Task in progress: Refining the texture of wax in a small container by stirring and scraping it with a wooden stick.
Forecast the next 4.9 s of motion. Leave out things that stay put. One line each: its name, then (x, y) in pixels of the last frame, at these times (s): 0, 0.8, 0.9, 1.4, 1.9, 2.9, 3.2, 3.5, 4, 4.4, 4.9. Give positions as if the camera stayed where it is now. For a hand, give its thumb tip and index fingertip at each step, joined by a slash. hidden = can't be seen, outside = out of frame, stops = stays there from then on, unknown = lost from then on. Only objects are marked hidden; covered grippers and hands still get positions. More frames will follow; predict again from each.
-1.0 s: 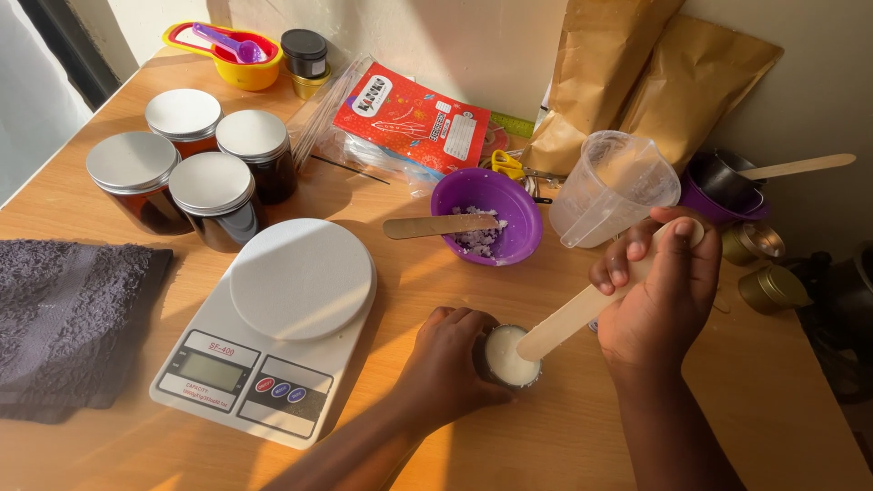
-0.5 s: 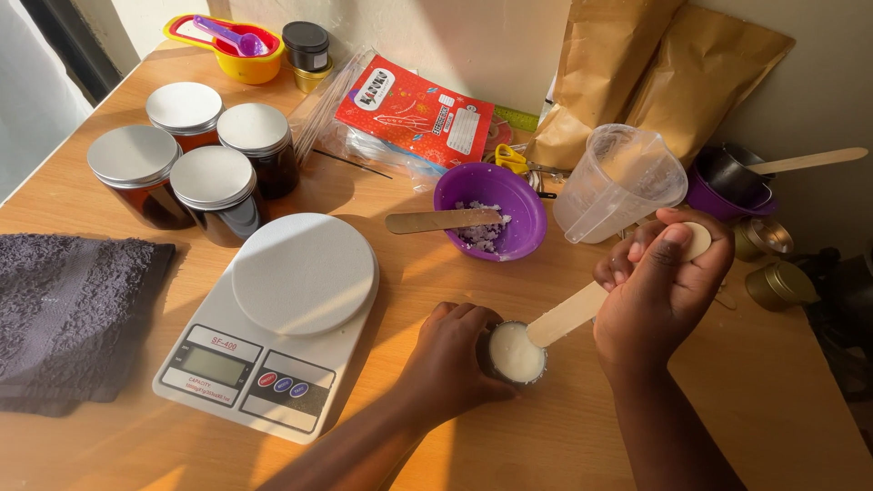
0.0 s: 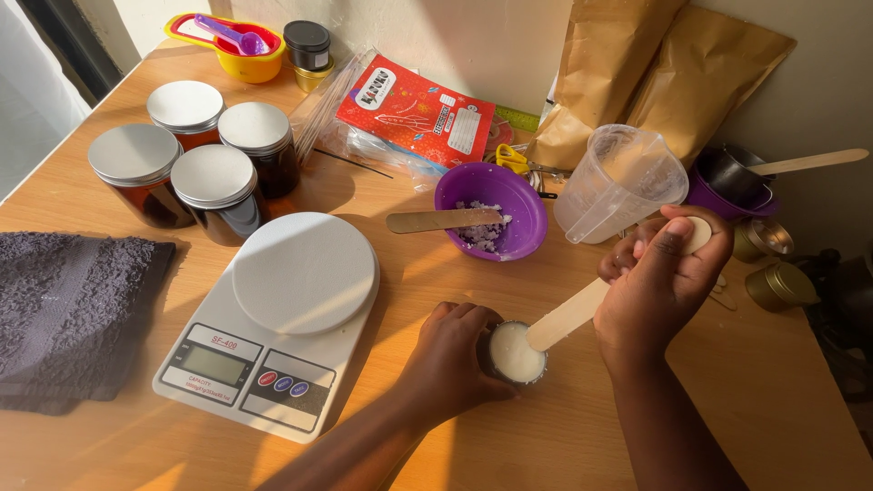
wide pale wooden stick: (618, 284) (590, 287) (588, 289) (567, 297) (593, 287) (590, 287) (588, 289) (577, 295) (565, 308) (622, 286) (596, 288)
right hand: (685, 218)/(670, 221) (647, 228)/(639, 219) (642, 230)/(636, 220) (613, 238)/(609, 232) (648, 227)/(645, 221) (641, 216)/(629, 213) (635, 219)/(624, 215) (621, 228)/(611, 225) (601, 252)/(604, 239) (692, 228)/(683, 223) (650, 217)/(638, 220)

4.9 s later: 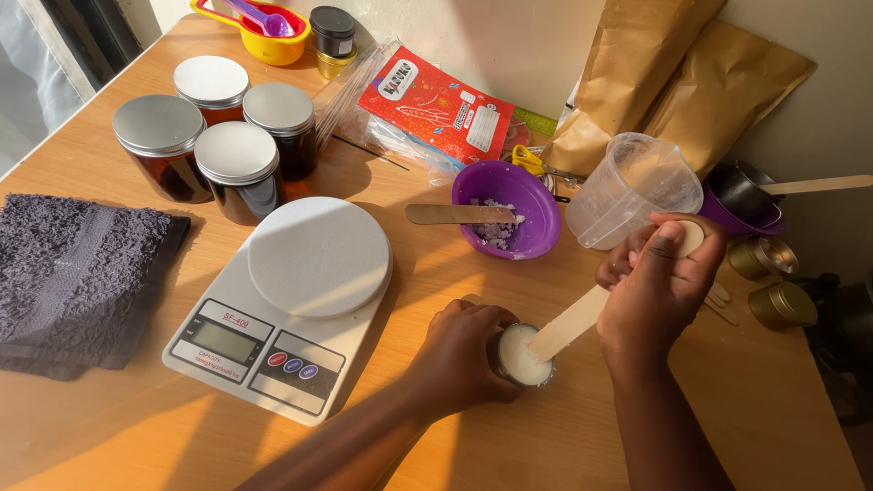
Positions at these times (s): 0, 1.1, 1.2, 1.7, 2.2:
wide pale wooden stick: (614, 292) (596, 303) (626, 295) (631, 299) (627, 293)
right hand: (674, 225)/(660, 227) (649, 254)/(651, 243) (698, 245)/(692, 238) (701, 235)/(688, 239) (688, 231)/(680, 225)

